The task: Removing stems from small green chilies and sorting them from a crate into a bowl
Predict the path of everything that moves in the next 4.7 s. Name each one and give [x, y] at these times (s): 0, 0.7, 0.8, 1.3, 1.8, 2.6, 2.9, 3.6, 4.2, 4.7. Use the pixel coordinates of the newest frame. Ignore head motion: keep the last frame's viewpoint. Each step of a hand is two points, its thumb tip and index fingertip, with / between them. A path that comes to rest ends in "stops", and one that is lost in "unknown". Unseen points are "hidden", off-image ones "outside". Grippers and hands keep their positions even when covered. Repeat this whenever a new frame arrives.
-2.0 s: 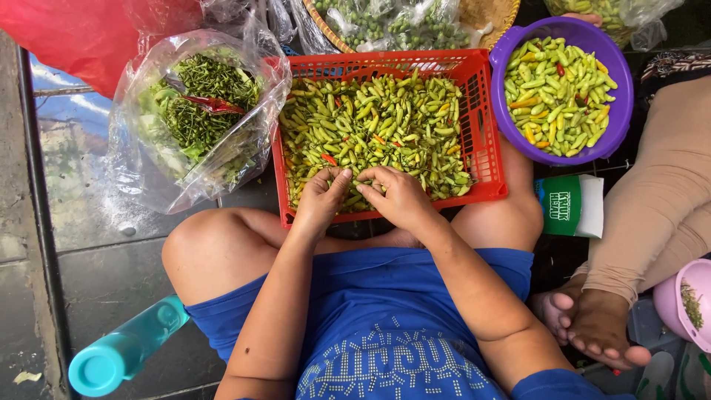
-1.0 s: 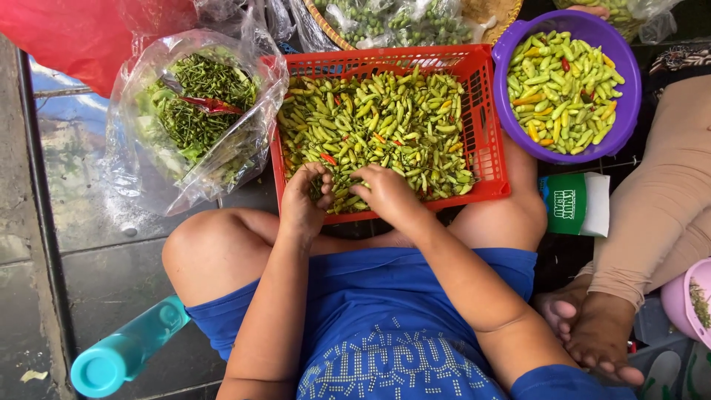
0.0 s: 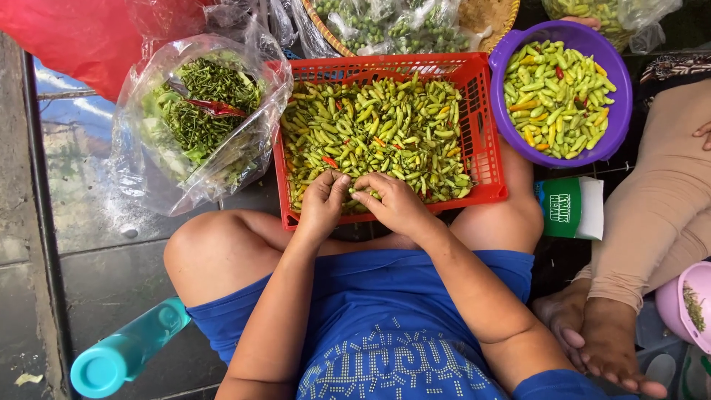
left hand: [348, 175]/[351, 187] [326, 170]/[331, 177] [327, 171]/[332, 178] [326, 170]/[331, 177] [315, 162]/[322, 174] [321, 163]/[326, 170] [330, 167]/[335, 173] [337, 171]/[342, 175] [357, 186]/[360, 190] [334, 171]/[338, 177]
right hand: [357, 194]/[356, 189] [427, 165]/[425, 162] [430, 170]/[436, 162] [369, 170]/[365, 161] [358, 175]/[357, 161] [386, 181]/[387, 178] [410, 174]/[408, 167] [376, 186]/[377, 180] [369, 199]/[364, 194] [412, 162]/[403, 174]

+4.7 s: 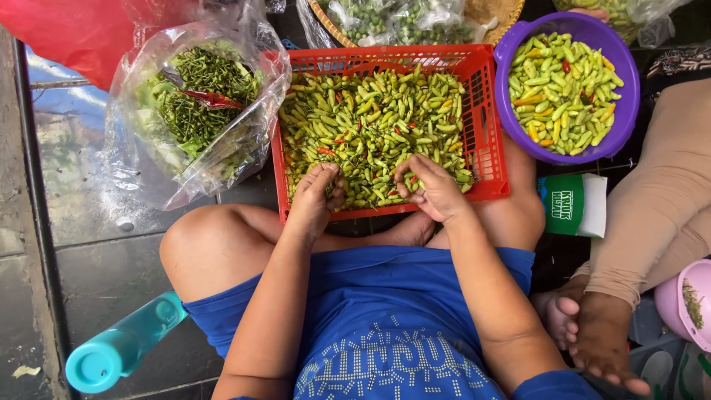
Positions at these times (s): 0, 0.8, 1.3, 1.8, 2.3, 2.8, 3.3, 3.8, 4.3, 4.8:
handful of small green chilies: [412, 182] hidden hidden [381, 180] [381, 183] [382, 187] [540, 120] hidden hidden hidden
left hand: [335, 167]/[339, 173] [331, 166]/[335, 173] [332, 167]/[337, 170] [356, 176]/[351, 171] [362, 181]/[360, 180] [358, 181]/[359, 187] [338, 169]/[342, 177] [337, 161]/[330, 175] [334, 162]/[329, 175] [328, 166]/[332, 170]
right hand: [415, 158]/[405, 170] [379, 172]/[374, 165] [383, 168]/[380, 163] [368, 183]/[365, 174] [369, 186]/[365, 178] [369, 193]/[365, 186] [513, 110]/[523, 99] [530, 106]/[516, 85] [558, 59]/[556, 40] [580, 65]/[591, 47]

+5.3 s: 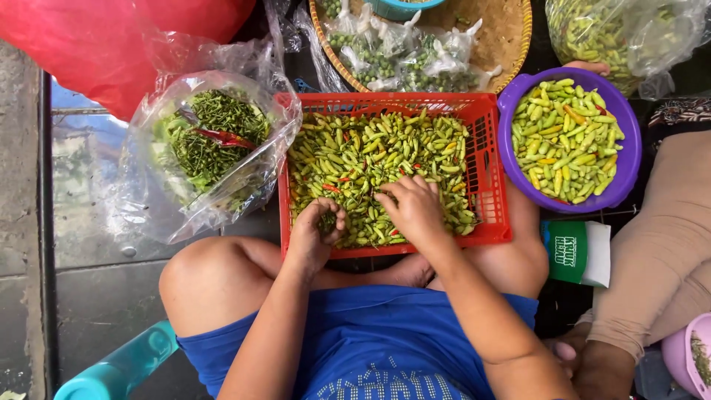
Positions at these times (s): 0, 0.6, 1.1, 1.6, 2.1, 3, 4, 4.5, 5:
bunch of green chili stems: [325, 222] [346, 228] [344, 230] [342, 232] [343, 234] hidden hidden hidden [337, 235]
handful of small green chilies: hidden hidden hidden hidden hidden hidden [387, 233] [398, 228] [408, 224]
left hand: [328, 207]/[333, 209] [355, 210]/[360, 213] [364, 220]/[366, 224] [351, 211]/[358, 220] [350, 218]/[356, 223] [359, 219]/[362, 227] [371, 225]/[368, 221] [364, 221]/[365, 226] [343, 221]/[348, 223]
right hand: [378, 196]/[382, 192] [385, 206]/[385, 201] [366, 213]/[371, 211] [399, 209]/[398, 203] [389, 226]/[389, 208] [369, 224]/[367, 217] [380, 235]/[373, 224] [376, 231]/[370, 224] [416, 206]/[407, 210]

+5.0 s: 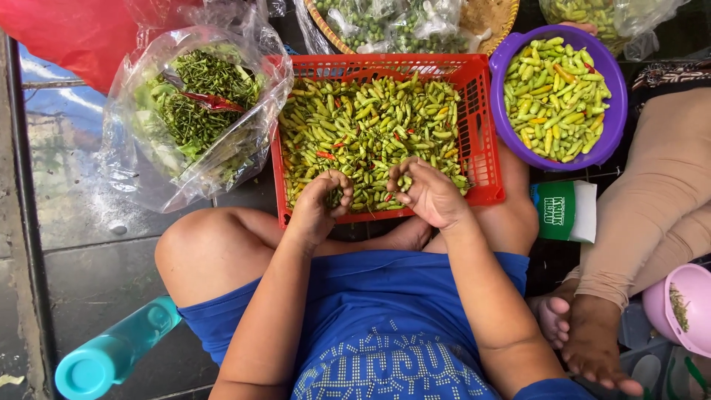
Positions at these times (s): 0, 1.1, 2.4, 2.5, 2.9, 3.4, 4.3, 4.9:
handful of small green chilies: [404, 182] [374, 179] [386, 183] [387, 183] [382, 189] [376, 196] [388, 181] hidden
left hand: [339, 182]/[344, 184] [372, 188]/[368, 186] [344, 180]/[351, 183] [352, 181]/[355, 183] [359, 181]/[361, 177] [349, 176]/[353, 178] [350, 180]/[353, 180] [338, 185]/[345, 183]
right hand: [412, 164]/[403, 169] [372, 171]/[372, 169] [368, 186]/[365, 181] [375, 182]/[371, 177] [363, 180]/[363, 183] [364, 180]/[363, 184] [382, 164]/[382, 163] [364, 190]/[362, 185]

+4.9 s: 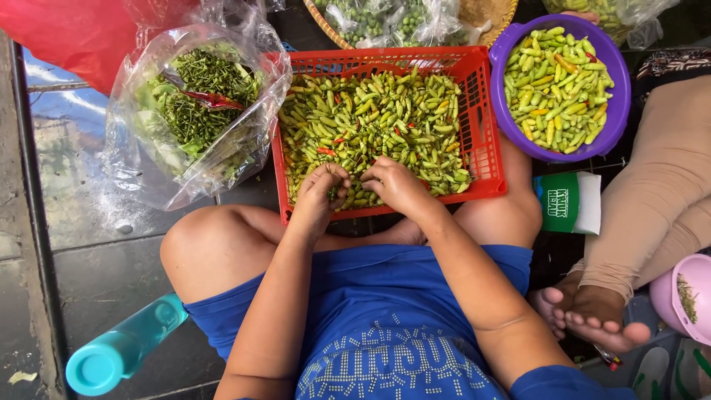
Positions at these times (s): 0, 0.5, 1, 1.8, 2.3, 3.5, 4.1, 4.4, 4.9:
bunch of green chili stems: [333, 192] hidden hidden [326, 189] hidden [333, 189] [309, 182] [296, 178] [269, 170]
handful of small green chilies: hidden hidden [383, 182] hidden hidden hidden [377, 178] [374, 176] [401, 182]
left hand: [339, 179]/[347, 177] [358, 177]/[359, 182] [362, 180]/[360, 187] [332, 177]/[337, 173] [359, 175]/[358, 181] [339, 176]/[343, 171] [361, 177]/[364, 178] [361, 179]/[361, 180] [271, 137]/[272, 148]
right hand: [366, 184]/[364, 179] [364, 178]/[364, 174] [365, 185]/[365, 184] [369, 185]/[367, 180] [372, 180]/[369, 175] [378, 171]/[376, 164] [378, 177]/[371, 172] [377, 173]/[370, 169] [396, 166]/[387, 162]

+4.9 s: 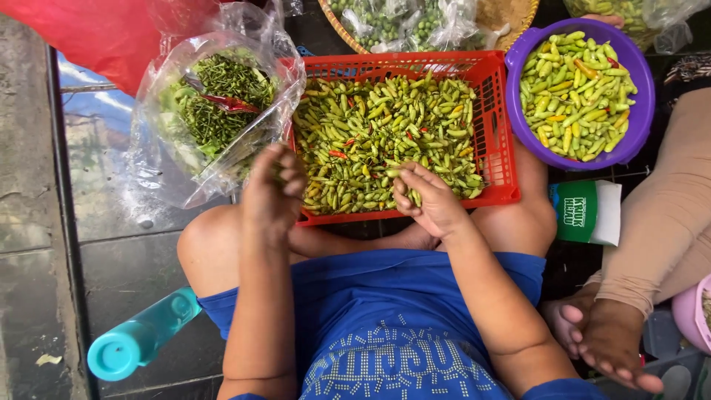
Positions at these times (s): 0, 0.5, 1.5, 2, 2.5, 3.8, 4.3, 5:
bunch of green chili stems: [279, 176] [198, 92] hidden hidden hidden hidden hidden hidden
handful of small green chilies: [409, 189] [433, 189] [459, 154] [470, 159] [454, 174] [439, 177] [430, 185] [410, 189]
left hand: [281, 143]/[282, 154] [203, 85]/[213, 78] [406, 165]/[395, 137] [407, 173]/[397, 154] [382, 164]/[377, 160] [366, 172]/[362, 174] [368, 175]/[365, 183] [384, 180]/[385, 189]
right hand: [404, 173]/[396, 169] [444, 173]/[433, 174] [472, 134]/[462, 135] [477, 139]/[469, 142] [456, 154]/[450, 156] [443, 158]/[433, 158] [424, 170]/[422, 167] [409, 185]/[404, 178]

